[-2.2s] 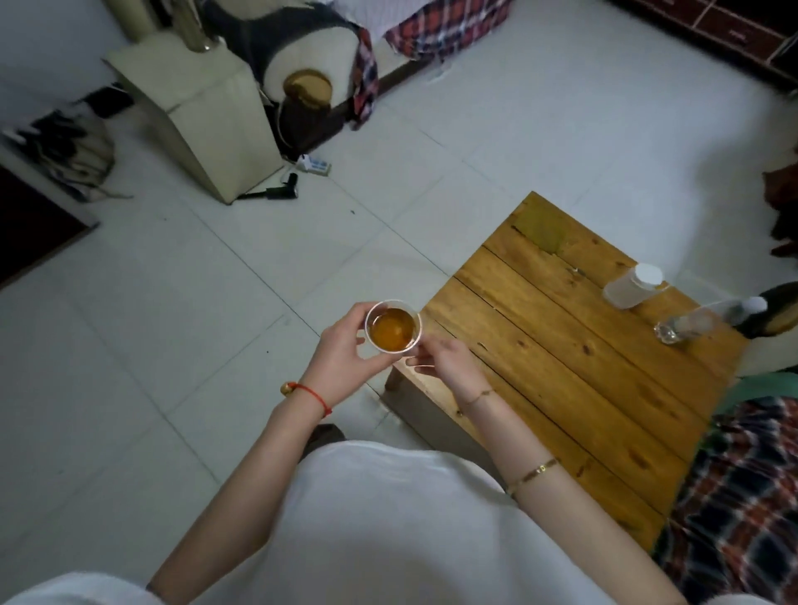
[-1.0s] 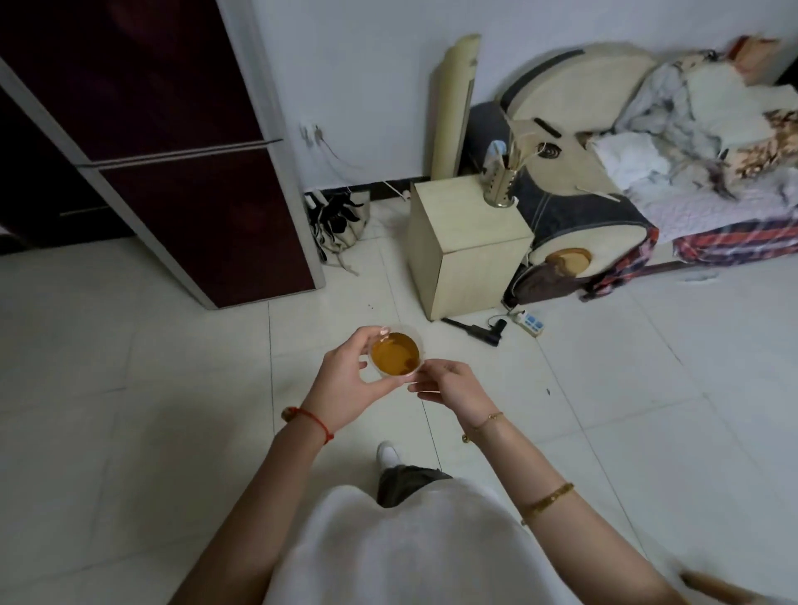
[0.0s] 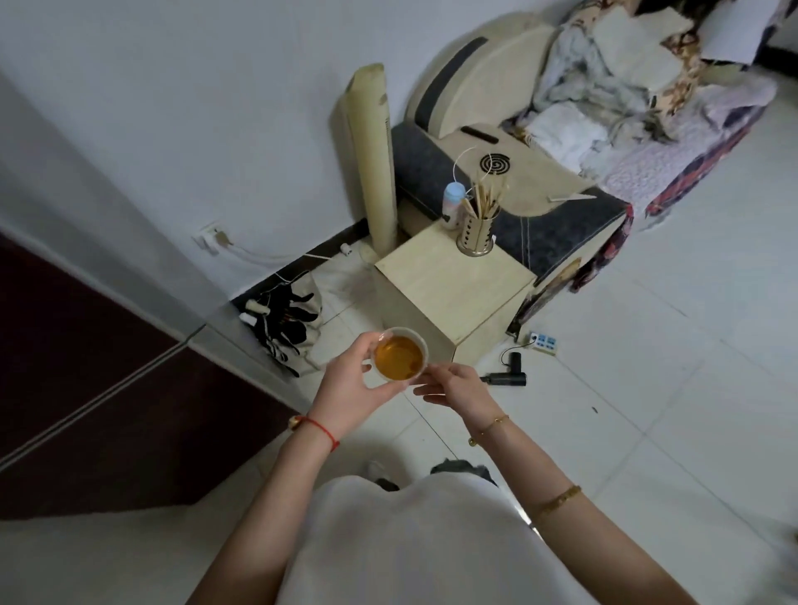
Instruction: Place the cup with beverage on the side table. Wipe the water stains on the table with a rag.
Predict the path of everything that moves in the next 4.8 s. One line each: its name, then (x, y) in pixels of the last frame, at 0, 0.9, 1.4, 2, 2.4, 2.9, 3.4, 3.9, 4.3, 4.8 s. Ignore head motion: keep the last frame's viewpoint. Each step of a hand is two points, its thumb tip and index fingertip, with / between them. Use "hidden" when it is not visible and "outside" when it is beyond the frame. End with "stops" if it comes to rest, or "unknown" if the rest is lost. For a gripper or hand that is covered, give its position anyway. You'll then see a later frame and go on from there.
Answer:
clear plastic cup of amber drink: (399, 355) (416, 233) (449, 222) (448, 252) (446, 271) (446, 270) (446, 270) (446, 270) (446, 270) hidden
left hand: (409, 385)/(393, 339) (417, 238)/(422, 210) (447, 224)/(456, 205) (447, 254)/(455, 239) (446, 274)/(451, 260) (434, 269)/(441, 250) (444, 208)/(456, 205) (489, 240)/(506, 241) (592, 380)/(616, 386) outside
right hand: (428, 365)/(413, 374) (436, 248)/(422, 251) (461, 236)/(453, 236) (457, 265)/(452, 267) (452, 285)/(448, 284) (459, 279)/(462, 285) (481, 245)/(499, 251) (516, 309)/(540, 323) (593, 543)/(624, 574) outside

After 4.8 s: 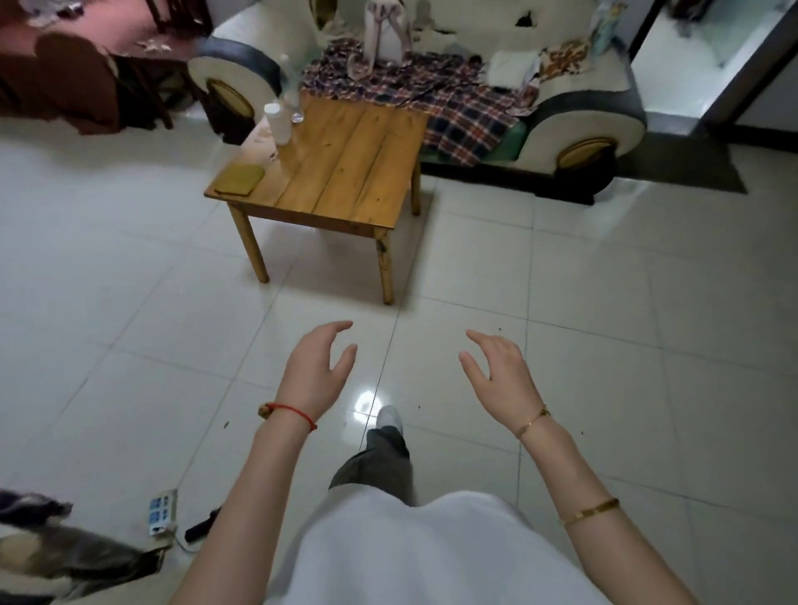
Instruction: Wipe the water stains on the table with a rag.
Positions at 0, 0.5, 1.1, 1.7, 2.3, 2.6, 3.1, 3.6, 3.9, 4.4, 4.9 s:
olive-yellow rag: (238, 180) (238, 180) (238, 180) (238, 180) (238, 180) (238, 180) (238, 180) (241, 180) (241, 188) (259, 174) (320, 143)
left hand: (353, 345)/(349, 322) (418, 193)/(415, 181) (458, 101)/(454, 92) (439, 74)/(428, 71) (358, 77)/(346, 77) (331, 91)/(320, 92) (282, 134)/(273, 138) (243, 180)/(237, 187) (241, 187)/(235, 197) (260, 175)/(262, 175) (316, 167)/(308, 167)
right hand: (463, 354)/(469, 333) (509, 205)/(512, 198) (519, 108)/(519, 106) (480, 58)/(471, 58) (381, 53)/(371, 56) (351, 65)/(342, 71) (304, 112)/(301, 118) (253, 156)/(254, 160) (250, 170)/(256, 168) (258, 154)/(255, 153) (320, 125)/(317, 132)

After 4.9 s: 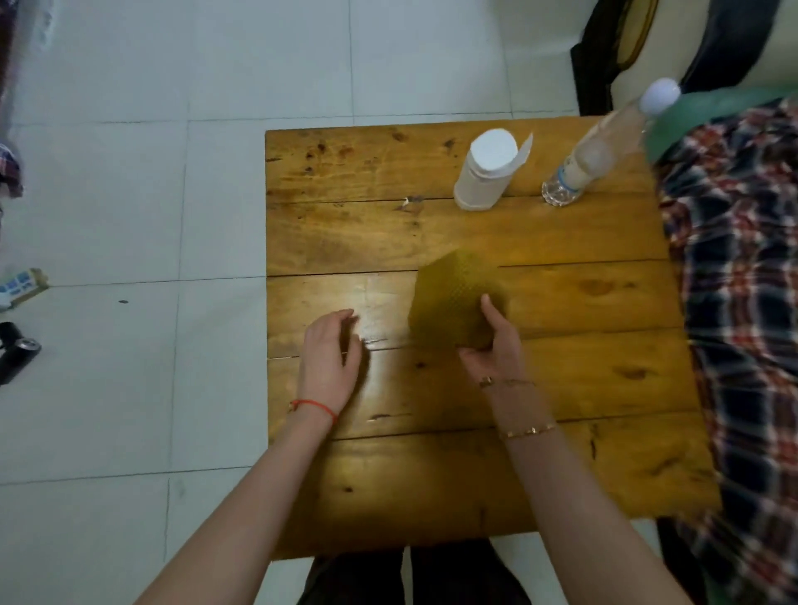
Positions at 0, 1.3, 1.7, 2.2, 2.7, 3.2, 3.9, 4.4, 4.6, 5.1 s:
olive-yellow rag: (455, 301) (623, 430) (565, 460) (552, 450) (528, 393) (512, 341) (516, 328) (468, 368) (490, 409) (491, 454)
left hand: (353, 336)/(353, 314) (493, 456)/(480, 416) (482, 438)/(472, 402) (471, 422)/(462, 388) (454, 393)/(446, 358) (440, 370)/(433, 334) (438, 372)/(432, 335) (424, 390)/(412, 353) (418, 419)/(405, 382) (433, 446)/(419, 407)
right hand: (476, 298)/(470, 289) (640, 455)/(653, 488) (553, 506)/(550, 471) (533, 470)/(545, 427) (508, 399)/(531, 365) (491, 350)/(508, 316) (495, 342)/(502, 306) (452, 385)/(459, 347) (475, 432)/(477, 394) (474, 476)/(483, 434)

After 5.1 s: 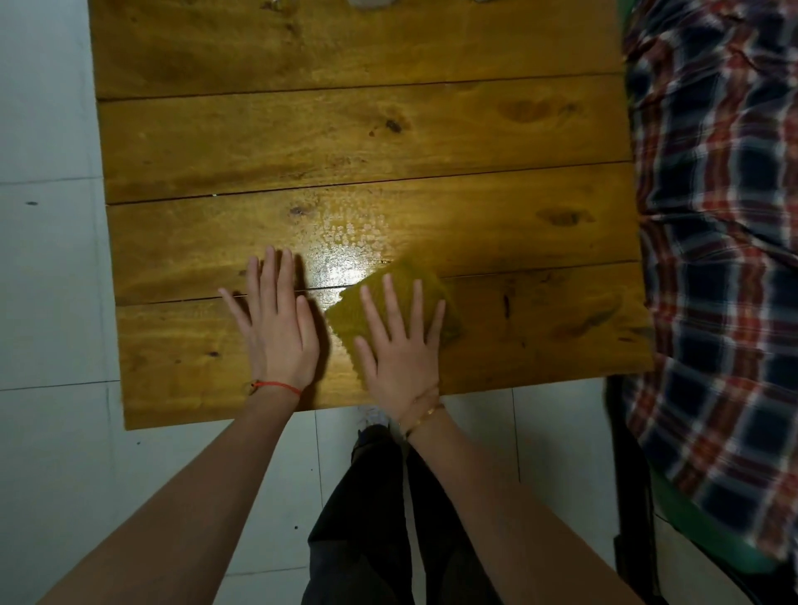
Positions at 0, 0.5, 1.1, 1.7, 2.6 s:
olive-yellow rag: (390, 318) (506, 255) (457, 183) (396, 162) (469, 236)
left hand: (299, 294)/(283, 250) (300, 250)/(286, 205) (289, 200)/(275, 155) (291, 202)/(277, 154) (285, 220)/(269, 176)
right hand: (359, 335)/(371, 288) (464, 260)/(489, 221) (425, 197)/(444, 154) (366, 178)/(375, 133) (438, 253)/(452, 208)

